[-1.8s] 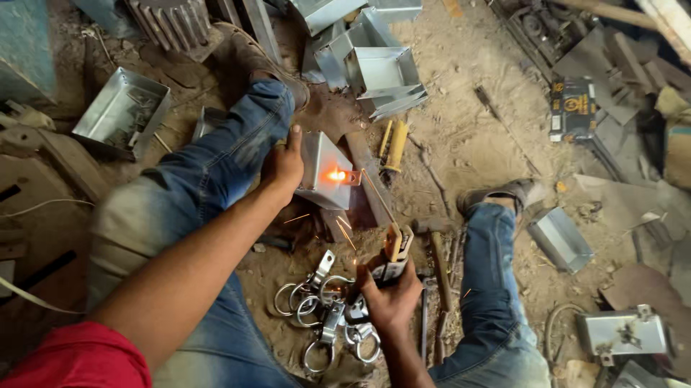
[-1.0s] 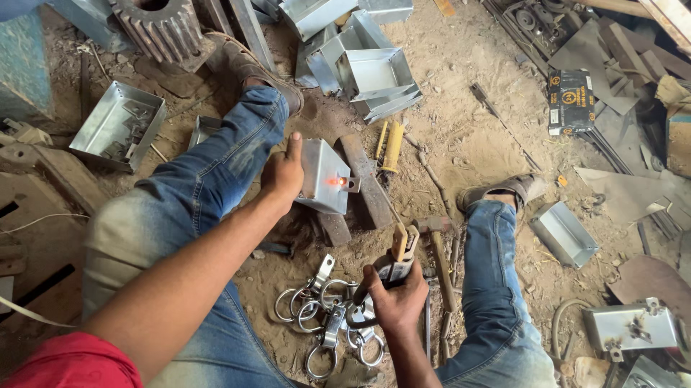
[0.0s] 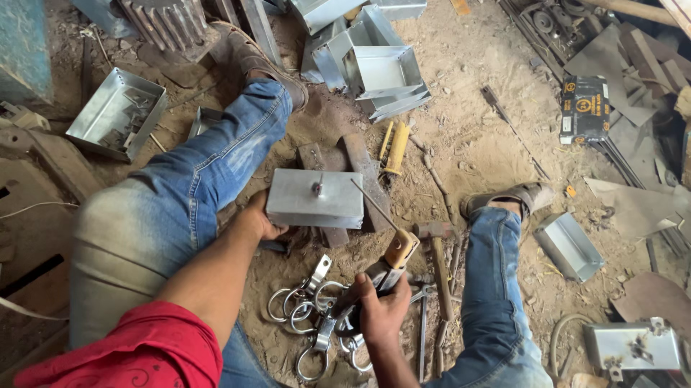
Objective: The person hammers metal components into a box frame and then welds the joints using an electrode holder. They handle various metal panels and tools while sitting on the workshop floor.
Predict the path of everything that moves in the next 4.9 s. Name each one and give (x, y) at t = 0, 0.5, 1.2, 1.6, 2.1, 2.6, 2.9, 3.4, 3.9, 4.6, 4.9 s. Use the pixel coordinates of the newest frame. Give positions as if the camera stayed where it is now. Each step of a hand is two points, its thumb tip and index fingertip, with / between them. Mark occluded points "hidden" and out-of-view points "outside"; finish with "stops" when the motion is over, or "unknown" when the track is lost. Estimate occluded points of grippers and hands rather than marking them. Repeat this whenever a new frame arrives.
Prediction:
welding electrode holder: (391, 265) (367, 260) (361, 262) (361, 261) (361, 259) (362, 262) (362, 261) (362, 263) (363, 264) (374, 264) (370, 264)
left hand: (275, 189)/(283, 197) (287, 205)/(287, 208) (285, 207)/(284, 210) (284, 206)/(285, 210) (269, 214)/(271, 210) (283, 206)/(284, 209) (272, 211)/(282, 211) (263, 211)/(280, 217) (262, 214)/(284, 218) (283, 205)/(283, 208) (282, 204)/(285, 209)
right hand: (361, 276)/(379, 276) (335, 273)/(347, 276) (330, 277)/(345, 277) (330, 277)/(343, 275) (336, 275)/(343, 275) (332, 276)/(345, 275) (333, 276)/(346, 269) (337, 280)/(344, 276) (338, 282)/(352, 269) (345, 277)/(356, 278) (342, 278)/(353, 278)

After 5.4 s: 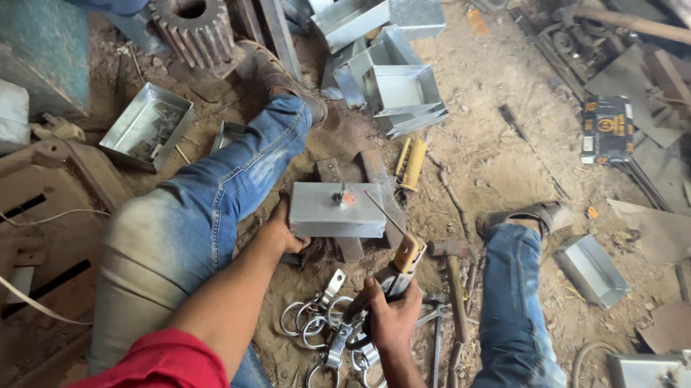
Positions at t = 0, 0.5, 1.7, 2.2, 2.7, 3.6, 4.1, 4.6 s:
welding electrode holder: (402, 268) (396, 268) (385, 260) (386, 261) (391, 259) (407, 257) (392, 260) (388, 261)
left hand: (284, 190)/(302, 205) (283, 198)/(303, 200) (291, 200)/(307, 199) (291, 200)/(308, 200) (292, 203)/(310, 206) (294, 197)/(309, 198) stops
right hand: (367, 281)/(379, 281) (365, 279)/(379, 275) (357, 270)/(373, 273) (354, 272)/(371, 270) (360, 270)/(372, 271) (374, 269)/(382, 268) (362, 273)/(376, 269) (358, 271)/(370, 266)

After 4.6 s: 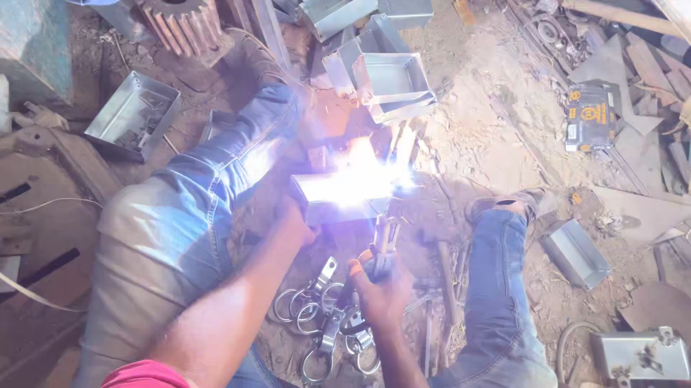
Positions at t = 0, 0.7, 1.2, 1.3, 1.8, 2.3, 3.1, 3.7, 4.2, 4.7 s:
welding electrode holder: (383, 251) (399, 252) (385, 248) (385, 249) (383, 249) (399, 251) (419, 255) (431, 268) (389, 267) (387, 266)
left hand: (289, 191)/(307, 192) (285, 188)/(303, 192) (286, 189)/(304, 191) (287, 191)/(305, 193) (288, 193)/(302, 193) (285, 190)/(304, 192) (286, 184)/(305, 198) (322, 165)/(325, 184) (316, 189)/(316, 200) (320, 188)/(321, 203)
right hand: (353, 262)/(366, 257) (363, 261)/(378, 265) (353, 261)/(368, 260) (354, 262)/(368, 259) (353, 259)/(367, 258) (367, 260)/(380, 259) (384, 259)/(397, 262) (396, 269)/(408, 270) (362, 280)/(376, 276) (358, 278)/(372, 276)

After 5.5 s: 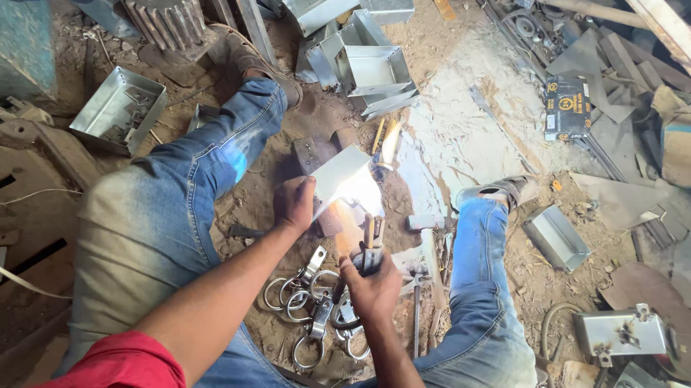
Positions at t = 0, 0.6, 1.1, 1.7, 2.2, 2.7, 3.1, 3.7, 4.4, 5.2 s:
galvanized metal box with ring latch: (339, 179) (340, 177) (340, 179) (340, 178) (339, 178) (338, 178) (338, 180) (308, 171) (328, 178) (337, 173)
welding electrode holder: (371, 249) (372, 248) (380, 249) (371, 249) (380, 248) (386, 247) (380, 248) (388, 244) (406, 247) (398, 244)
left hand: (311, 177)/(311, 192) (312, 176)/(312, 193) (310, 177)/(310, 192) (311, 177)/(315, 191) (310, 177)/(311, 193) (309, 179)/(308, 193) (309, 178)/(309, 193) (256, 155)/(283, 160) (280, 150)/(310, 159) (313, 156)/(293, 151)
right hand: (345, 260)/(360, 259) (345, 259)/(361, 256) (352, 256)/(361, 261) (343, 257)/(360, 250) (351, 253)/(365, 252) (355, 256)/(369, 255) (352, 257)/(366, 256) (359, 255)/(372, 256) (375, 251)/(386, 252) (368, 250)/(380, 252)

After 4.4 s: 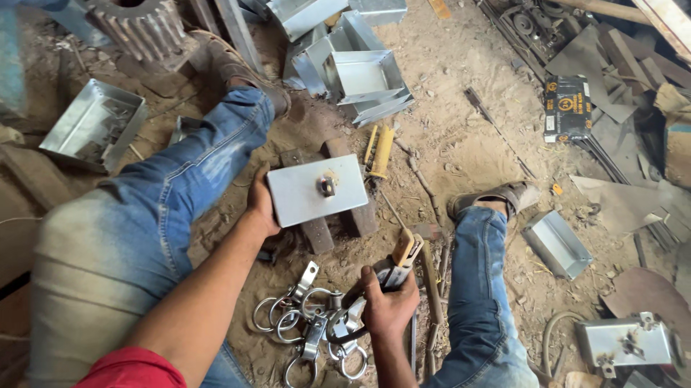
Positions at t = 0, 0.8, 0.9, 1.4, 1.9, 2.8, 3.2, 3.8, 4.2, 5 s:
welding electrode holder: (399, 265) (391, 262) (390, 262) (379, 256) (362, 255) (358, 257) (364, 262) (376, 256) (388, 246) (398, 243)
left hand: (267, 162)/(298, 171) (302, 168)/(281, 162) (302, 164)/(275, 152) (303, 211)/(283, 199) (326, 314)/(311, 295) (326, 302)/(312, 294) (332, 287)/(330, 285) (327, 288)/(319, 276) (289, 189)/(281, 185) (293, 184)/(292, 194)
right hand: (367, 271)/(379, 271) (360, 269)/(373, 270) (360, 269)/(372, 270) (346, 267)/(360, 266) (334, 266)/(349, 265) (328, 268)/(345, 266) (334, 268)/(346, 264) (344, 265)/(360, 265) (357, 250)/(372, 255) (396, 253)/(412, 245)

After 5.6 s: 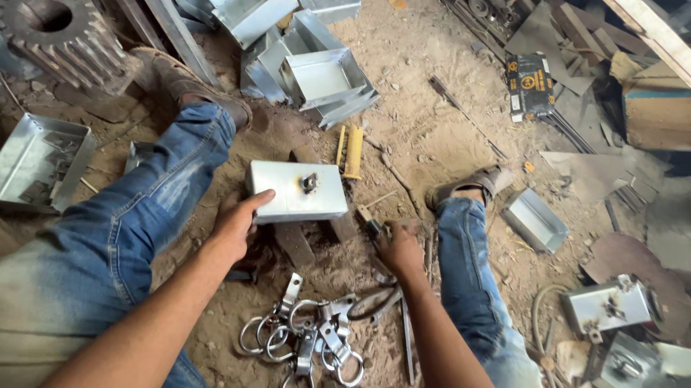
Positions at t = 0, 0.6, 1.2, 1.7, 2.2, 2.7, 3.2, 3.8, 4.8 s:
galvanized metal box with ring latch: (298, 192) (304, 189) (320, 227) (314, 221) (311, 217) (316, 223) (315, 224) (315, 224) (310, 221)
left hand: (269, 194)/(265, 194) (317, 216)/(323, 199) (320, 208)/(320, 195) (298, 196)/(290, 170) (301, 179)/(306, 168) (318, 271)/(322, 246) (302, 272)/(313, 246) (312, 184)/(309, 179) (295, 191)/(293, 178)
right hand: (379, 235)/(386, 223) (353, 306)/(357, 290) (323, 311)/(326, 292) stops

